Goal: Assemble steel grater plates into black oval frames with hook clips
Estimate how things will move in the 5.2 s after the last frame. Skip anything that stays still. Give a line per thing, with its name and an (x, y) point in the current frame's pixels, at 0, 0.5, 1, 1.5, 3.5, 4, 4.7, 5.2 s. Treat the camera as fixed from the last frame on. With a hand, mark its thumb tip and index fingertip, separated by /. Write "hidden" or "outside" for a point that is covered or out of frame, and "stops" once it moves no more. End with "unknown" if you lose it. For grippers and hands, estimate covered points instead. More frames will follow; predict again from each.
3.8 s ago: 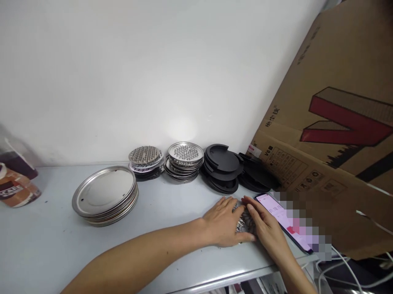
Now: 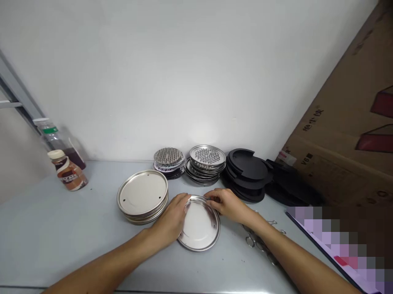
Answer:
solid round steel plate: (198, 223) (198, 223) (196, 221) (189, 218) (200, 234) (200, 234) (198, 225) (199, 232)
left hand: (186, 205)/(194, 194) (180, 256)/(188, 233) (180, 247)/(182, 235) (178, 237)/(180, 232) unknown
right hand: (210, 201)/(204, 200) (216, 198)/(218, 205) (211, 230)/(203, 196) (213, 226)/(203, 195) unknown

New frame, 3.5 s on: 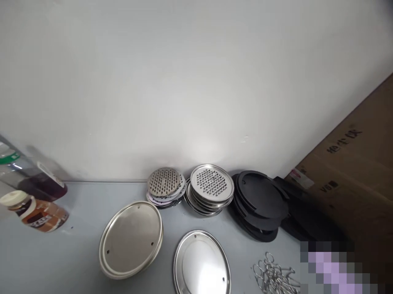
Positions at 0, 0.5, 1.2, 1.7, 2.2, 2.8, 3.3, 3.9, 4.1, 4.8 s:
solid round steel plate: (202, 266) (202, 266) (201, 257) (201, 265) (203, 277) (203, 278) (203, 268) (202, 269) stops

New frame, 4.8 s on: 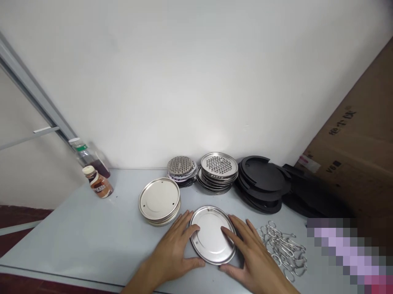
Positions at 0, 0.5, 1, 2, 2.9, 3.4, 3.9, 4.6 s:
small spiked grater disc: (181, 165) (181, 165) (182, 165) (211, 236) stops
left hand: (201, 268)/(199, 230) (200, 254)/(200, 225) (187, 173)/(178, 160) (212, 262)/(207, 217) (206, 254)/(207, 217) (205, 230)/(206, 214) (195, 212)/(210, 211) (194, 215)/(210, 214)

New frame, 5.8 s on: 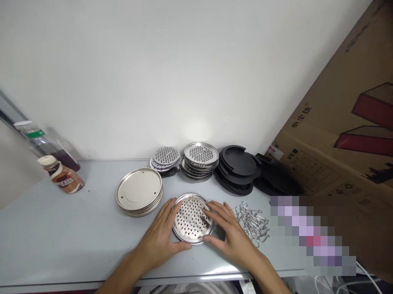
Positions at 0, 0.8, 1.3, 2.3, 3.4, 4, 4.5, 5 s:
rimmed perforated steel plate: (201, 154) (201, 153) (207, 168) (194, 217) stops
left hand: (185, 245)/(181, 203) (186, 248)/(181, 203) (185, 249)/(177, 199) (182, 248)/(178, 200) (183, 240)/(181, 205) (183, 238)/(187, 209) stops
right hand: (206, 237)/(203, 212) (212, 162)/(209, 163) (230, 192)/(227, 185) (215, 212)/(211, 206) (206, 240)/(206, 208) (205, 241)/(205, 208) (237, 163)/(227, 156) (232, 147)/(226, 146)

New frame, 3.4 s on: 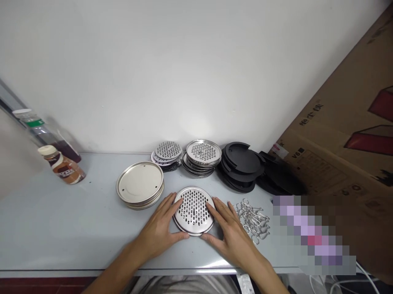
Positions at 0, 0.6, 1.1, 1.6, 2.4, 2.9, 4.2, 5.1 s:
black oval frame: (243, 158) (243, 158) (243, 158) (238, 156) (250, 202) (238, 211) (196, 218) (195, 219)
left hand: (183, 233)/(182, 199) (183, 231)/(187, 203) (182, 230)/(187, 204) (183, 233)/(188, 204) (183, 234)/(187, 205) (182, 230)/(184, 203) (188, 244)/(185, 200) (182, 241)/(182, 196)
right hand: (206, 234)/(207, 203) (205, 235)/(206, 203) (241, 160)/(231, 152) (236, 144)/(230, 142) (267, 193)/(267, 180) (254, 205)/(252, 192) (208, 241)/(213, 199) (205, 245)/(209, 206)

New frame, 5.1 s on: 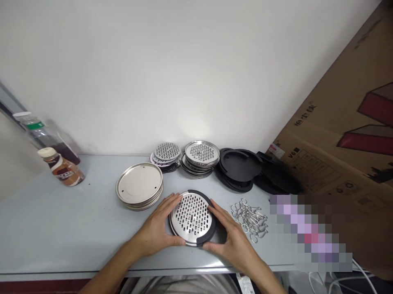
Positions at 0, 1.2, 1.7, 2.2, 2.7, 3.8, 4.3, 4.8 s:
black oval frame: (195, 218) (198, 207) (194, 218) (193, 221) (193, 221) (195, 225) stops
left hand: (182, 241)/(181, 197) (175, 215)/(174, 191) (176, 213)/(181, 199) (175, 214)/(181, 203) (174, 213)/(181, 205) (175, 217)/(184, 208) (191, 195)/(194, 195) (204, 189)/(201, 185)
right hand: (204, 245)/(208, 206) (221, 220)/(217, 209) (214, 216)/(223, 234) (216, 217)/(221, 232) (240, 215)/(237, 217) (202, 188)/(199, 190) (208, 192)/(204, 194) (215, 192)/(214, 193)

